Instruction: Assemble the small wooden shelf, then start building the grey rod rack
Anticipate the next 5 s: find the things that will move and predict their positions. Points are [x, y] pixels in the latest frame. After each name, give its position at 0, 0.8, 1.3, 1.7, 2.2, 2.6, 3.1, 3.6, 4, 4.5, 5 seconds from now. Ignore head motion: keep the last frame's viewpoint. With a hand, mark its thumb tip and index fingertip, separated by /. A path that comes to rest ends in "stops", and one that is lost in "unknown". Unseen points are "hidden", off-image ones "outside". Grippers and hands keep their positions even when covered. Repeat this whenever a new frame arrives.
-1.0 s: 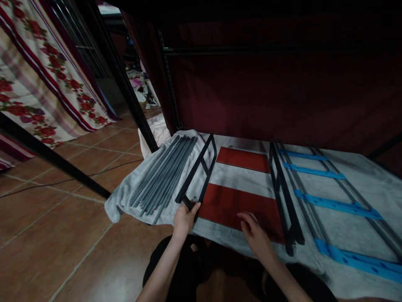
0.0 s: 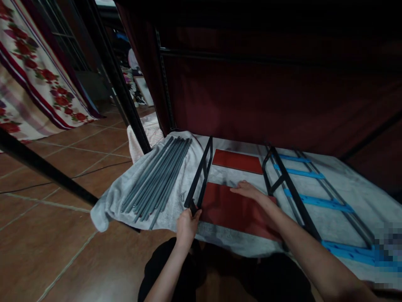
black metal side frame: [202, 174] [205, 177] [205, 176] [202, 179] [201, 182] [202, 182] [198, 185] stops
wide red-brown wooden board: [237, 211] [246, 223] [246, 225] [245, 229] [239, 229] [237, 229] [239, 231] stops
left hand: [199, 211]/[197, 210] [195, 221]/[197, 208] [192, 222]/[198, 211] [192, 225]/[200, 213] [188, 221]/[196, 215] [190, 219]/[195, 217] [194, 217]/[194, 213] [193, 220]/[194, 218] [192, 221]/[194, 219] [194, 219]/[194, 214] unknown
right hand: [233, 189]/[238, 193] [242, 215]/[244, 213] [222, 215]/[208, 197] [212, 216]/[199, 195] [208, 216]/[193, 199] [210, 213]/[195, 196] [211, 212]/[197, 195] [209, 214]/[194, 198] stops

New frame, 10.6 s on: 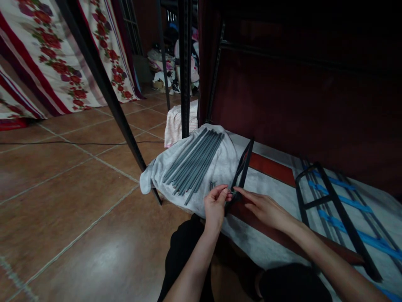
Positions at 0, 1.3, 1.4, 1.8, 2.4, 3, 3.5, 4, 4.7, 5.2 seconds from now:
left hand: [227, 189]/[227, 186] [229, 190]/[230, 187] [230, 191]/[231, 187] [229, 191]/[231, 188] [227, 188]/[234, 190] [228, 190]/[235, 191] [229, 192]/[236, 192] [230, 193]/[239, 193] [234, 194]/[239, 187] [234, 192]/[236, 191]

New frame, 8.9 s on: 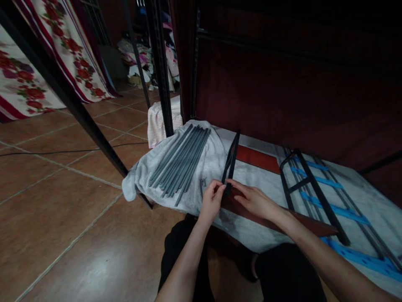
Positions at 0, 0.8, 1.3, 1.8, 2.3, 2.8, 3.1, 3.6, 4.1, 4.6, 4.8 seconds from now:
right hand: [238, 198]/[227, 180] [238, 198]/[227, 180] [238, 198]/[227, 180] [238, 198]/[227, 179] [238, 198]/[227, 179] [238, 198]/[231, 177] [237, 197]/[231, 190] [237, 197]/[231, 193] [237, 196]/[230, 192] [236, 195]/[232, 194] [236, 195]/[233, 196]

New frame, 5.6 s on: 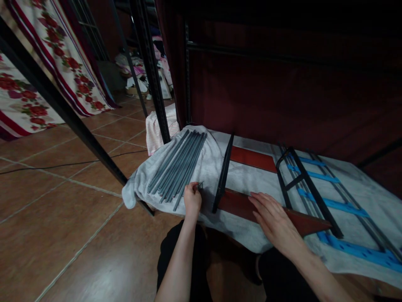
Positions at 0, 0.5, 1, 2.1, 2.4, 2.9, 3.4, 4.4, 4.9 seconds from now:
small metal screw: hidden hidden hidden [299, 257] [364, 238] [335, 225] [340, 221] [343, 221] [343, 221]
right hand: [258, 216]/[249, 200] [271, 254]/[257, 244] [276, 253]/[258, 244] [311, 265]/[292, 256] [377, 246]/[353, 235] [339, 228]/[332, 226] [347, 226]/[337, 222] [352, 225]/[339, 222] [351, 224]/[339, 221]

